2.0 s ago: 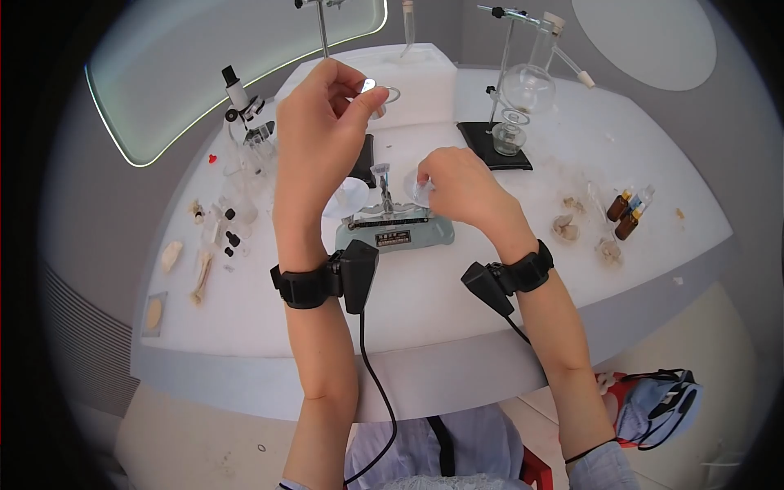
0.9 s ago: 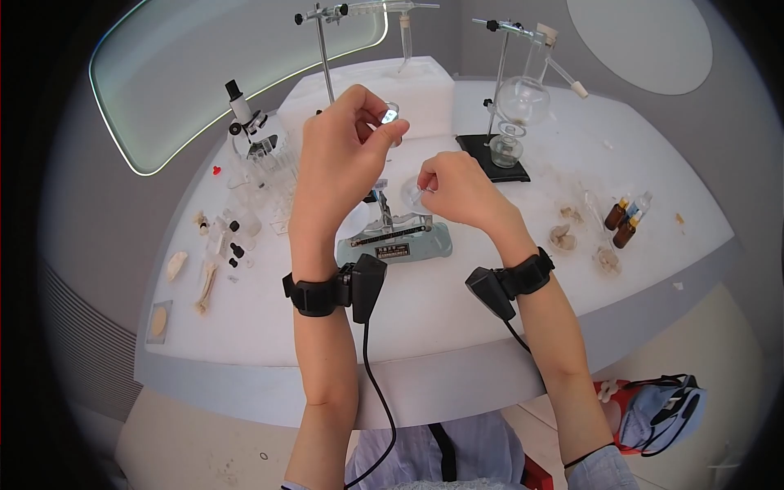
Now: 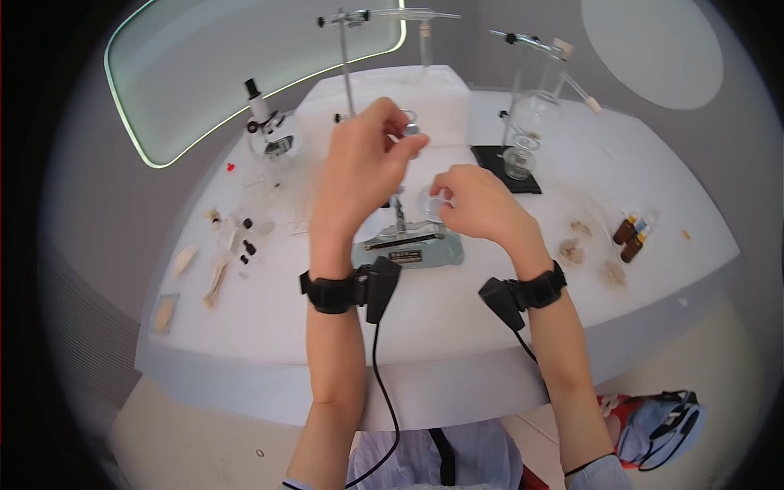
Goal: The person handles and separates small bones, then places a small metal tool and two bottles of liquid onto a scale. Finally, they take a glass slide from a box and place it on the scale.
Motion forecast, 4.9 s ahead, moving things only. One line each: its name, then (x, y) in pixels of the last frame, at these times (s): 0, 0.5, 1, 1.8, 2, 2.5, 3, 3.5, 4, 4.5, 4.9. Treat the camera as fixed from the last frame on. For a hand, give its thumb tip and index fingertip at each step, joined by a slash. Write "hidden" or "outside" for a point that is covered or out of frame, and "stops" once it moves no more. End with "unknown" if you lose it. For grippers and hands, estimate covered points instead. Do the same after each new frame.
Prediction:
small silver metal cylinder: (412, 134) (409, 131) (408, 130) (437, 172) (447, 187) (450, 196) (426, 177) (394, 154) (311, 226) (269, 271) (267, 269)
small clear glass piece: (439, 202) (440, 207) (437, 205) (470, 171) (478, 164) (478, 162) (479, 164) (471, 158) (482, 148) (471, 143) hidden
left hand: (418, 137)/(404, 130) (415, 139)/(400, 132) (413, 137)/(398, 132) (436, 175)/(428, 167) (443, 192)/(438, 182) (445, 202)/(438, 197) (445, 187)/(439, 177) (389, 143)/(381, 138) (280, 176)/(272, 174) (264, 267)/(259, 265) (257, 253)/(250, 253)
right hand: (451, 204)/(444, 195) (440, 214)/(437, 204) (435, 212)/(437, 203) (466, 177)/(470, 169) (476, 170)/(480, 164) (475, 169)/(480, 162) (476, 171)/(481, 164) (466, 160)/(469, 157) (474, 147)/(482, 134) (461, 145)/(466, 129) (441, 145)/(444, 128)

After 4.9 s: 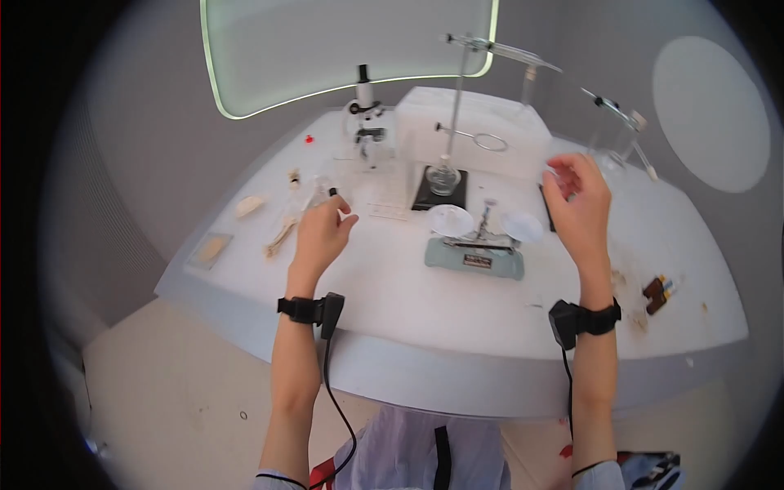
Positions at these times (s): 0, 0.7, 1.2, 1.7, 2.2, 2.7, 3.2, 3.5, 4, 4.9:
small clear glass piece: hidden hidden (519, 286) (483, 300) (489, 289) (483, 294) (484, 297) (450, 235) (452, 219) (452, 219)
clear glass slide: (535, 306) (535, 306) (490, 304) (481, 302) (488, 299) (485, 295) (482, 291) (480, 289) (484, 291) (486, 294)
left hand: (350, 219)/(344, 217) (524, 312)/(531, 303) (480, 306)/(482, 299) (493, 309)/(502, 295) (492, 300)/(498, 284) (489, 301)/(497, 283) (492, 305)/(491, 295) (453, 241)/(451, 238) (473, 285)/(474, 276) (488, 307)/(488, 292)
right hand: (553, 176)/(558, 165) (558, 262)/(561, 260) (519, 298)/(522, 286) (496, 302)/(496, 287) (508, 289)/(509, 282) (503, 295)/(501, 290) (499, 299)/(499, 290) (500, 296)/(501, 281) (490, 311)/(489, 295) (494, 300)/(494, 292)

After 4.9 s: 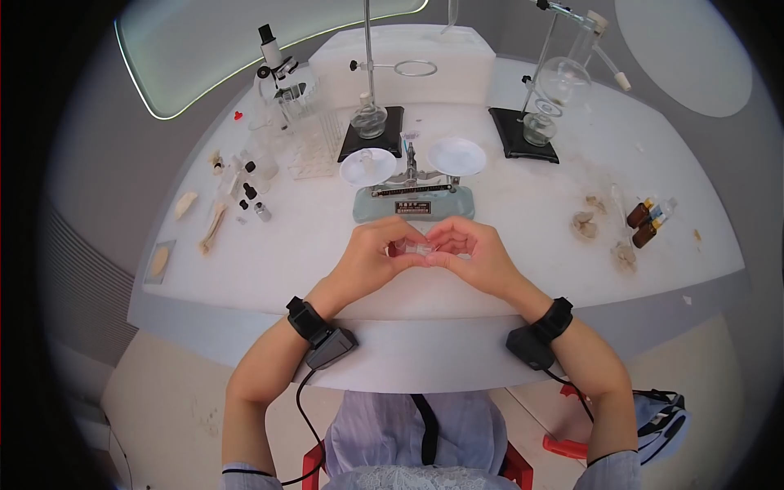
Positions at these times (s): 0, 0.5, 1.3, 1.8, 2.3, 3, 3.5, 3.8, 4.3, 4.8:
clear glass slide: (419, 249) (420, 243) (425, 247) (420, 257) (426, 261) (359, 224) (226, 184) hidden hidden hidden
left hand: (425, 264)/(422, 245) (416, 267)/(424, 244) (400, 261)/(422, 258) (410, 266)/(418, 253) (409, 272)/(426, 259) (348, 231)/(355, 223) (222, 191)/(222, 186) (230, 190)/(228, 182) (230, 190)/(230, 182) (233, 183)/(233, 183)
right hand: (430, 256)/(430, 244) (434, 257)/(434, 242) (427, 274)/(430, 258) (429, 268)/(429, 252) (426, 282)/(431, 265) (426, 274)/(425, 258) (428, 266)/(427, 261) stops

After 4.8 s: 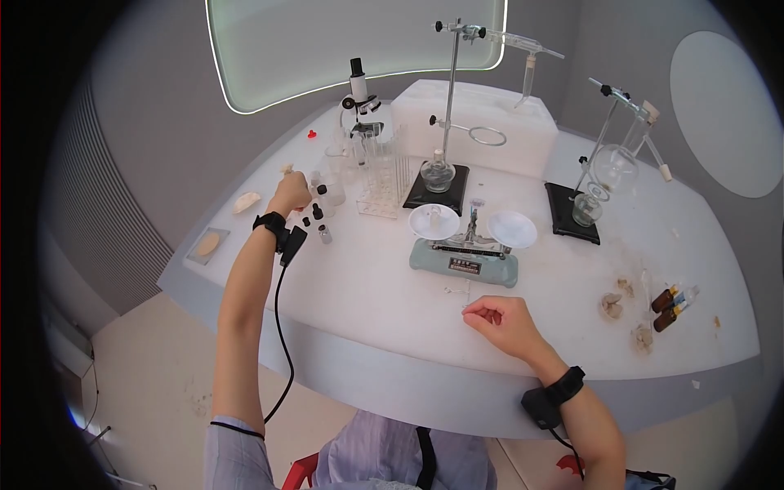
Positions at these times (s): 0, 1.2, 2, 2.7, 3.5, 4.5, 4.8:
left hand: (301, 199)/(301, 198) (307, 214)/(307, 212) (304, 208)/(307, 200) (308, 212)/(311, 202) (453, 319)/(456, 302) (285, 219)/(285, 218) (284, 229)/(285, 228)

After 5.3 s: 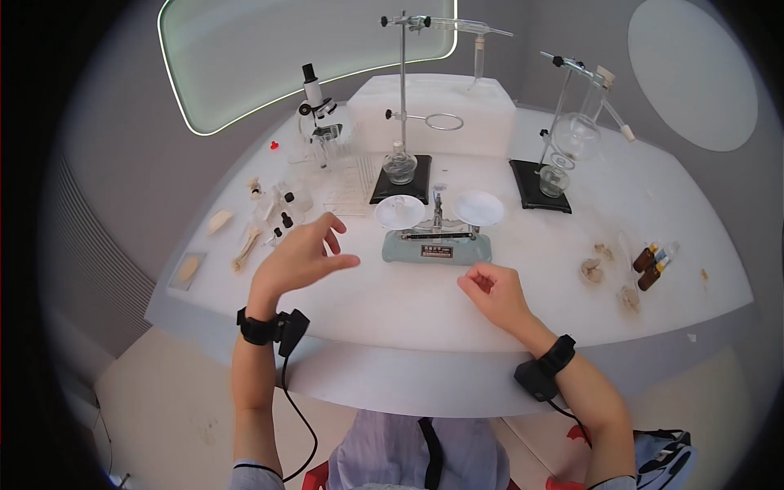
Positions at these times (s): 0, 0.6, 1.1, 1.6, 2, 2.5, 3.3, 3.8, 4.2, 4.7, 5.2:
amber dropper bottle: (644, 258) (644, 258) (644, 258) (644, 258) (644, 258) (644, 260) (514, 188) (471, 205) stops
left hand: (354, 260)/(340, 236) (394, 260)/(390, 232) (384, 251)/(384, 224) (372, 229)/(369, 246) (377, 230)/(377, 248) (381, 235)/(383, 252) (386, 243)/(386, 255) (388, 246)/(387, 256) stops
right hand: (461, 283)/(467, 286) (473, 278)/(496, 240) (475, 277)/(491, 244) (545, 226)/(565, 212) (651, 241)/(669, 237) (650, 245)/(658, 251) (527, 163)/(537, 164) (473, 183)/(491, 186) (477, 191)/(500, 184) (636, 266)/(654, 270) (653, 256)/(671, 261)

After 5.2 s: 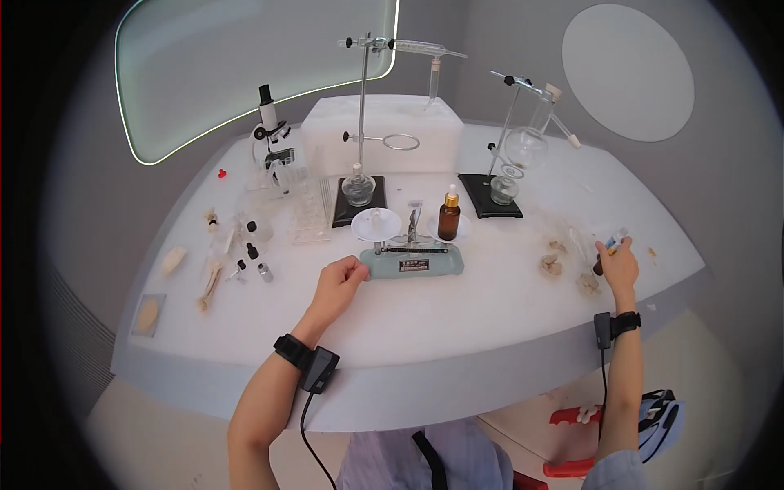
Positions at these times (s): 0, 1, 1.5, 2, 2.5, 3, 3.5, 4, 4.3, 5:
small clear glass piece: (376, 223) (369, 215) (327, 202) (292, 267) (300, 272) (302, 271) (370, 305) (375, 297) (375, 300) (390, 282)
amber dropper bottle: (603, 261) (417, 209) (394, 203) (367, 213) stops
left hand: (364, 269)/(363, 278) (366, 221)/(354, 210) (329, 206)/(323, 207) (283, 258)/(280, 263) (293, 264)/(289, 268) (296, 265)/(292, 269) (366, 301)/(367, 305) (379, 314)/(380, 289) (382, 324)/(379, 293) (414, 309)/(400, 285)
right hand: (605, 244)/(621, 245) (415, 189)/(437, 191) (386, 182)/(407, 182) (350, 198)/(373, 198) (358, 197)/(377, 194) (348, 207)/(370, 196) (366, 323)/(370, 312) (372, 308)/(374, 307) (372, 306)/(373, 310) (392, 284)/(384, 299)

